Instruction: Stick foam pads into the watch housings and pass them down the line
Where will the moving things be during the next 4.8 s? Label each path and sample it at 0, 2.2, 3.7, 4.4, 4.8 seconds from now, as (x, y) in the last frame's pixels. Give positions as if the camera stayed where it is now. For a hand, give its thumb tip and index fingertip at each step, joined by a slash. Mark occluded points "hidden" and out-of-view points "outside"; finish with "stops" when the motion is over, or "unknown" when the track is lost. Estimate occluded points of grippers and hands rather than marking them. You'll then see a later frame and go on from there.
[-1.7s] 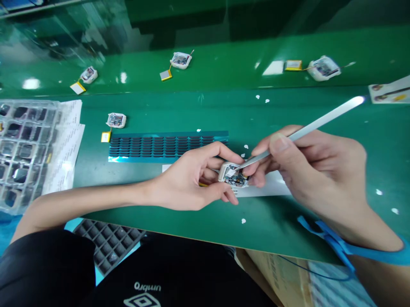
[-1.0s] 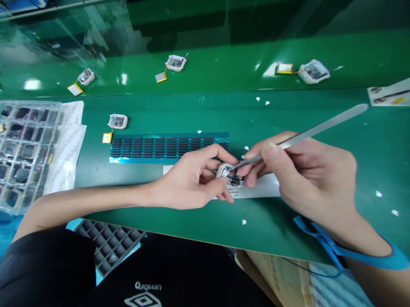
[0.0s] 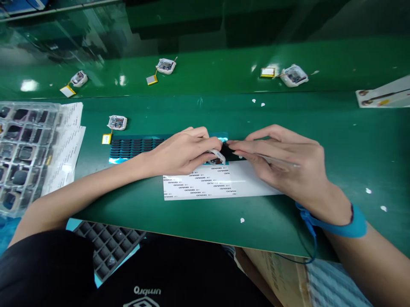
metal tweezers: (266, 157) (272, 196) (247, 197) (331, 151) (284, 181)
white watch housing with battery: (215, 156) (215, 127) (152, 73) stops
white watch housing with battery: (166, 66) (166, 66) (132, 73) (240, 156) (240, 158)
left hand: (214, 157)/(216, 157) (218, 131)/(216, 111) (135, 78)/(136, 68) (235, 146)/(269, 151) (233, 150)/(264, 149)
right hand: (242, 147)/(229, 145) (247, 167)/(234, 152) (230, 171)/(208, 162) (292, 140)/(267, 133) (249, 153)/(247, 152)

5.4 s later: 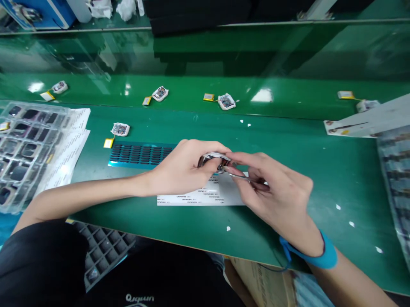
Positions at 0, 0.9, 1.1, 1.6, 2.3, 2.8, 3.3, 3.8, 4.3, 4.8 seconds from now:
metal tweezers: (250, 180) (256, 193) (256, 192) (259, 192) (265, 195) (258, 196) (253, 175) (237, 187) (243, 184) (268, 160)
white watch housing with battery: (215, 162) (216, 166) (218, 164) (216, 165) (218, 164) (218, 169) (218, 166) (218, 160) (217, 162) (228, 170)
left hand: (218, 159)/(233, 164) (221, 162)/(236, 173) (220, 162)/(235, 168) (220, 168)/(226, 171) (225, 166)/(229, 167) (228, 172)/(224, 174) (222, 164)/(227, 165) (217, 167)/(217, 157) (219, 168)/(214, 161) (229, 177)/(221, 168)
right hand: (236, 167)/(223, 163) (243, 165)/(231, 162) (238, 163)/(231, 161) (236, 164)/(231, 162) (240, 163)/(234, 161) (246, 166)/(225, 161) (248, 162)/(231, 147) (246, 169)/(222, 156) (237, 170)/(218, 159) (224, 167)/(229, 168)

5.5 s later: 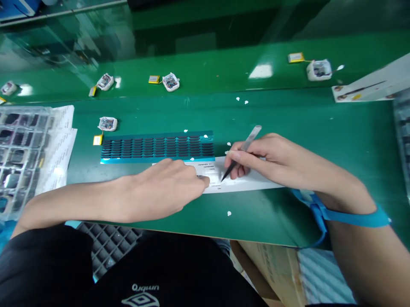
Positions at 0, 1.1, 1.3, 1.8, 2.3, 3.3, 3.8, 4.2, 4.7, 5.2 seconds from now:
metal tweezers: (242, 151) (273, 125) (302, 114) (303, 121) (302, 121) (250, 130) (249, 132) (246, 147) (298, 133) (251, 181)
white watch housing with battery: (202, 180) (207, 163) (208, 159) (220, 161) (221, 163) (198, 152) (197, 152) (198, 153) hidden (190, 107)
small white adhesive pad: hidden (229, 162) (236, 157) (222, 156) (223, 157) hidden hidden hidden hidden hidden
right hand: (227, 158)/(233, 180) (257, 122)/(248, 147) (284, 109)/(266, 134) (261, 125)/(244, 151) (261, 123)/(246, 148) (229, 133)/(222, 146) (229, 137)/(225, 151) (225, 141)/(212, 142) (259, 122)/(247, 109) (243, 156)/(216, 153)

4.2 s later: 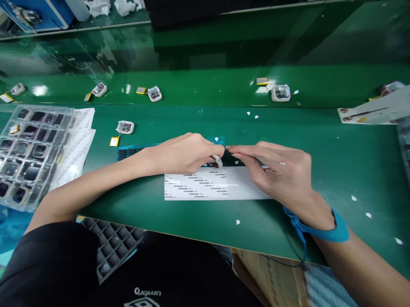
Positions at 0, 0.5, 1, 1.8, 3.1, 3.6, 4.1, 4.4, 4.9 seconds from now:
metal tweezers: (259, 158) (312, 149) (268, 189) (265, 189) (283, 168) (271, 163) (292, 157) (302, 151) (281, 182)
white watch housing with battery: (215, 160) hidden (221, 117) (224, 129) (168, 93) (142, 91) stops
white watch housing with battery: (154, 94) (154, 94) (154, 94) (154, 94) (154, 94) (120, 94) (122, 79) hidden (235, 157)
left hand: (210, 157)/(216, 166) (223, 116)/(233, 122) (214, 125)/(217, 123) (219, 135)/(214, 131) (168, 98)/(174, 91) (124, 99)/(128, 89) (138, 81)/(134, 76) (224, 113)/(226, 116) (241, 160)/(236, 156)
right hand: (238, 151)/(226, 151) (273, 136)/(265, 125) (257, 167)/(241, 161) (250, 171)/(235, 157) (247, 160)/(231, 148) (251, 159)/(239, 157) (268, 151)/(247, 159) (276, 145)/(250, 140) (243, 160)/(243, 160)

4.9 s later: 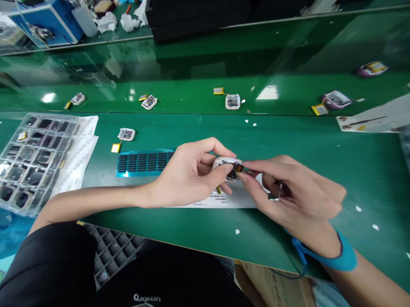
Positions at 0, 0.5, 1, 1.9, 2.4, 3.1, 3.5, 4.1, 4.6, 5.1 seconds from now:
metal tweezers: (277, 193) (277, 192) (262, 198) (254, 204) (276, 185) (274, 168) (263, 164) (261, 162) (273, 152) (312, 152)
white watch housing with battery: (228, 168) (221, 165) (221, 175) (223, 170) (227, 176) (218, 185) (218, 186) (216, 193) (214, 194) (230, 173)
small white adhesive pad: hidden hidden hidden hidden hidden hidden hidden hidden (229, 171) (240, 170)
left hand: (237, 170)/(232, 165) (230, 168)/(234, 168) (227, 178)/(233, 179) (229, 176)/(225, 165) (225, 173)/(226, 177) (203, 193)/(205, 195) (198, 191)/(204, 193) (208, 191)/(206, 190) (208, 192)/(208, 189) (231, 171)/(239, 170)
right hand: (240, 169)/(239, 169) (244, 168)/(237, 172) (246, 165)/(231, 163) (241, 172)/(226, 167) (235, 171)/(230, 171) (276, 143)/(247, 178) (252, 144)/(236, 174) (251, 143)/(235, 173) (251, 143)/(245, 163) (291, 140)/(270, 161)

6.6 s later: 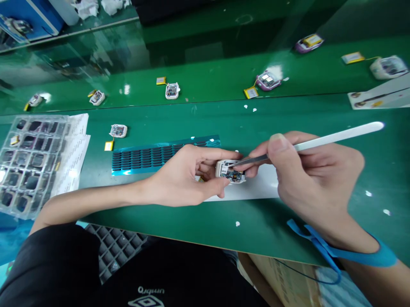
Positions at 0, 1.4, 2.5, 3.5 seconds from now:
metal tweezers: (304, 146) (258, 157) (306, 186) (275, 186)
white watch housing with battery: (230, 171) (206, 169) (207, 113) (215, 131)
left hand: (234, 186)/(251, 173) (203, 164)/(205, 166) (209, 114)/(202, 116) (224, 134)/(204, 137)
right hand: (264, 133)/(247, 158) (232, 154)/(220, 154) (261, 153)/(263, 148) (235, 165)/(226, 154)

